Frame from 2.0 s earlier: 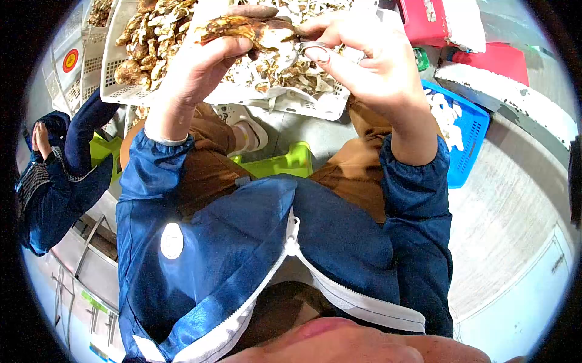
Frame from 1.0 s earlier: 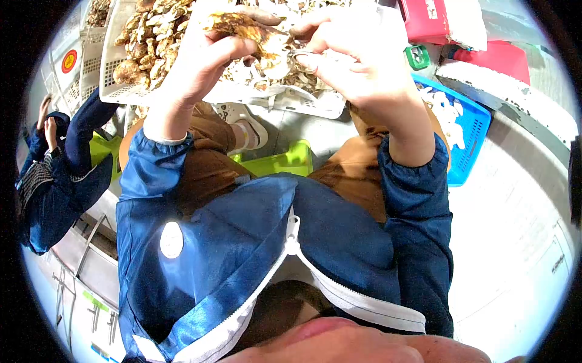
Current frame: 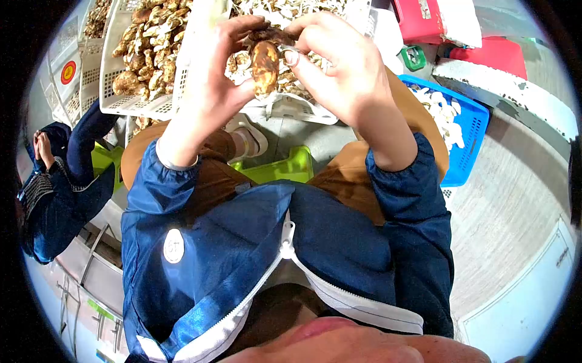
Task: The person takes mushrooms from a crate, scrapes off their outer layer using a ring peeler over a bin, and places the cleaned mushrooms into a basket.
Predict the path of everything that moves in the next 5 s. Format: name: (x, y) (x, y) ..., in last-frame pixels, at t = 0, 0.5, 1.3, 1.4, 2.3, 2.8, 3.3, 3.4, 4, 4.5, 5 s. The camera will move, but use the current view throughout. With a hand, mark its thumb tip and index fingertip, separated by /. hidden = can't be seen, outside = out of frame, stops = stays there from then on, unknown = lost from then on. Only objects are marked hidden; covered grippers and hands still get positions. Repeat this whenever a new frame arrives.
long-stemmed mushroom: (266, 60) (257, 68) (282, 63) (307, 55) (261, 57) (266, 63) (253, 69) (252, 67) (273, 66) (265, 60) (251, 62)
metal ring peeler: (287, 53) (306, 41) (307, 20) (319, 22) (289, 50) (278, 50) (315, 23) (315, 26) (283, 52) (284, 43) (287, 41)
left hand: (271, 69)/(261, 17) (268, 69)/(265, 31) (283, 70)/(300, 16) (295, 69)/(306, 8) (236, 37)/(263, 30) (245, 44)/(263, 39) (239, 46)/(258, 46) (236, 44)/(257, 41) (270, 58)/(252, 23) (261, 60)/(256, 26) (243, 60)/(260, 24)
right hand: (293, 55)/(303, 50) (307, 47)/(311, 51) (308, 19)/(301, 16) (312, 22)/(305, 15) (300, 49)/(301, 41) (287, 62)/(281, 46) (311, 29)/(319, 27) (313, 27)/(324, 22) (289, 51)/(290, 45) (290, 45)/(288, 37) (290, 47)/(297, 40)

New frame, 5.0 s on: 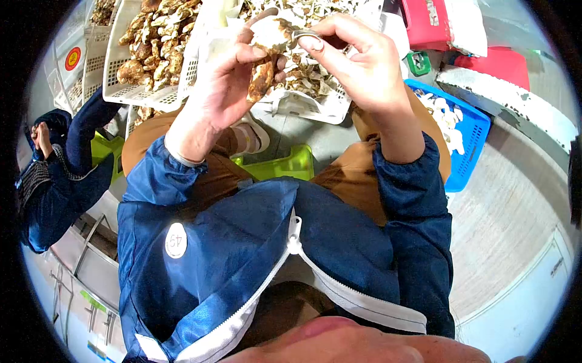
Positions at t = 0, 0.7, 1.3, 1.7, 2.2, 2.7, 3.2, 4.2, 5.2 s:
long-stemmed mushroom: (266, 56) (276, 49) (279, 44) (278, 47) (267, 51) (268, 58) (273, 67) (269, 26) (273, 46)
metal ring peeler: (305, 38) (318, 38) (318, 38) (316, 40) (307, 53) (322, 39) (320, 54) (318, 29) (295, 57)
left hand: (260, 53)/(277, 19) (276, 61)/(281, 8) (270, 71)/(273, 10) (268, 72)/(275, 10) (259, 55)/(283, 20) (253, 57)/(294, 28) (257, 68)/(293, 46) (224, 12)/(246, 5) (254, 22)/(280, 12)
right hand: (308, 44)/(314, 38) (317, 46)/(320, 42) (314, 47)/(319, 44) (314, 48)/(323, 47) (313, 57)/(318, 50) (320, 50)/(325, 46) (322, 59)/(328, 57) (316, 37)/(318, 32) (298, 60)/(299, 47)

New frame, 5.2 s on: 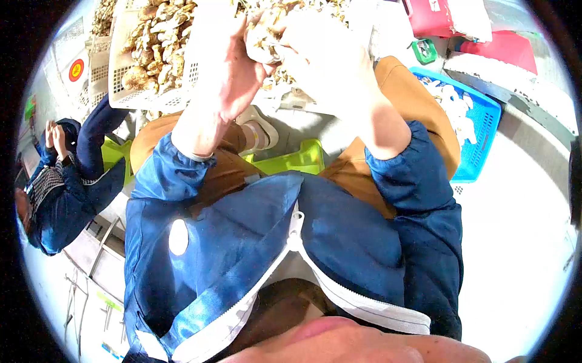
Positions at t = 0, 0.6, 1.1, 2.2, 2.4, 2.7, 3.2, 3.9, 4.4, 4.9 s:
long-stemmed mushroom: (263, 41) (259, 41) (269, 40) (260, 43) (264, 45) (268, 45) (259, 42) (266, 49) (262, 47) (272, 53)
metal ring peeler: (284, 49) (287, 41) (285, 44) (275, 50) (281, 45) (284, 37) (345, 6) (284, 44) (288, 39) (302, 27)
left hand: (240, 20)/(266, 7) (230, 25)/(270, 18) (252, 32)/(270, 15) (237, 32)/(264, 23) (253, 28)/(269, 12) (254, 31)/(268, 17) (241, 34)/(263, 27) (254, 32)/(270, 22) (248, 28)/(266, 14) (270, 42)/(279, 22)
right hand: (287, 52)/(287, 39) (302, 37)/(306, 34) (296, 45)/(297, 40) (286, 49)/(292, 48) (286, 48)/(291, 44) (292, 34)/(298, 35) (351, 2)/(350, 1) (289, 50)/(292, 42) (294, 39)/(299, 35) (308, 27)/(309, 20)

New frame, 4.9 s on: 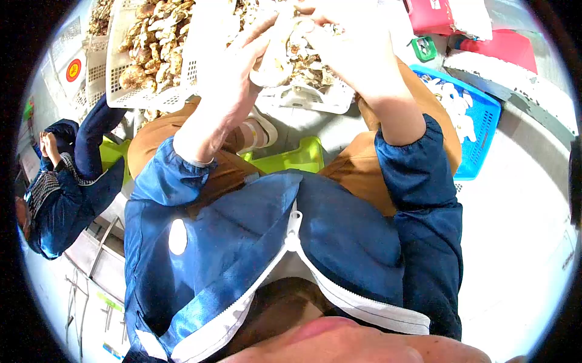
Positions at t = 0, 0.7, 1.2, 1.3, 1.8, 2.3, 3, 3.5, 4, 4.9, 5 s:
long-stemmed mushroom: (274, 51) (269, 42) (266, 48) (261, 48) (268, 41) (264, 48) (273, 55) (279, 46) (278, 52) (260, 48) (260, 47)
metal ring peeler: (305, 25) (291, 53) (302, 19) (340, 3) (288, 53) (328, 9) (339, 6) (311, 38) (313, 42) (285, 51) (282, 54)
left hand: (272, 40)/(281, 19) (260, 26)/(272, 14) (251, 31)/(278, 28) (245, 29)/(277, 32) (268, 44)/(269, 18) (254, 34)/(268, 23) (264, 42)/(282, 28) (278, 53)/(279, 27) (281, 66)/(287, 35) (240, 32)/(259, 23) (257, 36)/(262, 22)
right hand: (311, 24)/(312, 17) (298, 55)/(307, 52) (313, 21)/(314, 18) outside (296, 52)/(304, 48) (328, 8)/(330, 4) (348, 6)/(343, 3) (317, 37)/(323, 35) (321, 40)/(323, 39) (291, 51)/(300, 48) (288, 54)/(297, 51)

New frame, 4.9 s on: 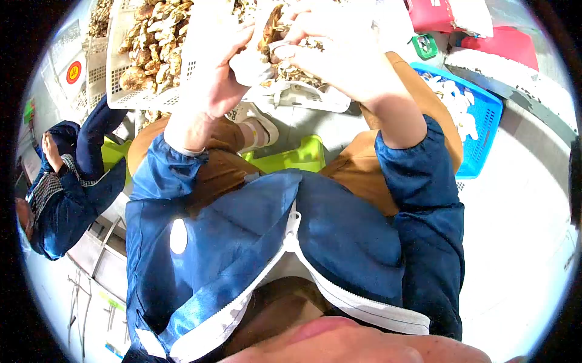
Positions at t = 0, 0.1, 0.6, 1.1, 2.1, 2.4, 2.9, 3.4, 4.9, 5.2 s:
long-stemmed mushroom: (257, 47) (257, 47) (259, 46) (253, 46) (251, 49) (259, 47) (261, 50) (270, 39) (277, 26) (435, 144)
metal ring peeler: (280, 50) (277, 54) (279, 42) (285, 38) (335, 18) (278, 61) (295, 28) (291, 35) outside (475, 102)
left hand: (237, 32)/(256, 23) (254, 36)/(259, 21) (251, 28)/(262, 16) (230, 28)/(260, 26) (233, 28)/(261, 26) (248, 24)/(266, 12) (253, 28)/(259, 9) (277, 46)/(271, 14) (278, 47)/outside (419, 163)/(423, 28)
right hand: (287, 50)/(296, 47) (283, 53)/(292, 50) (282, 44)/(287, 36) (302, 34)/(298, 31) (334, 11)/(335, 11) (287, 57)/(290, 46) (297, 38)/(302, 27) (299, 32)/(306, 29) outside (505, 97)/(498, 91)

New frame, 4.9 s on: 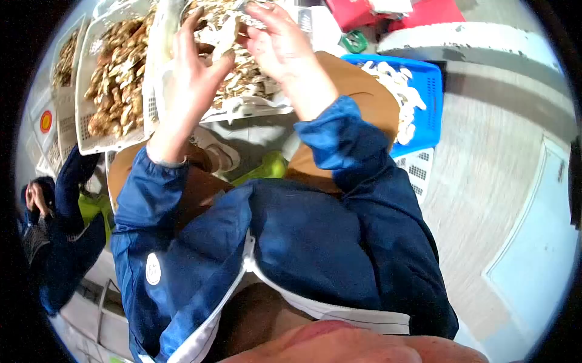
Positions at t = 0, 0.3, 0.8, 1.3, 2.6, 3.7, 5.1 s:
long-stemmed mushroom: (224, 38) (356, 78) (420, 120) hidden hidden hidden hidden
metal ring peeler: (249, 13) (376, 40) (374, 30) (372, 19) (192, 53) (234, 15) (241, 24)
left hand: (226, 54)/(200, 15) (342, 86)/outside (188, 121)/(181, 102) (70, 138)/(76, 129) (121, 116)/(113, 103) (192, 28)/(186, 18) (160, 39)/(170, 35)
right hand: (253, 7)/(252, 3) (396, 26)/(392, 26) (430, 110)/(430, 109) (377, 16)/(370, 16) (192, 57)/(199, 52) (232, 20)/(239, 15) (244, 21)/(251, 18)

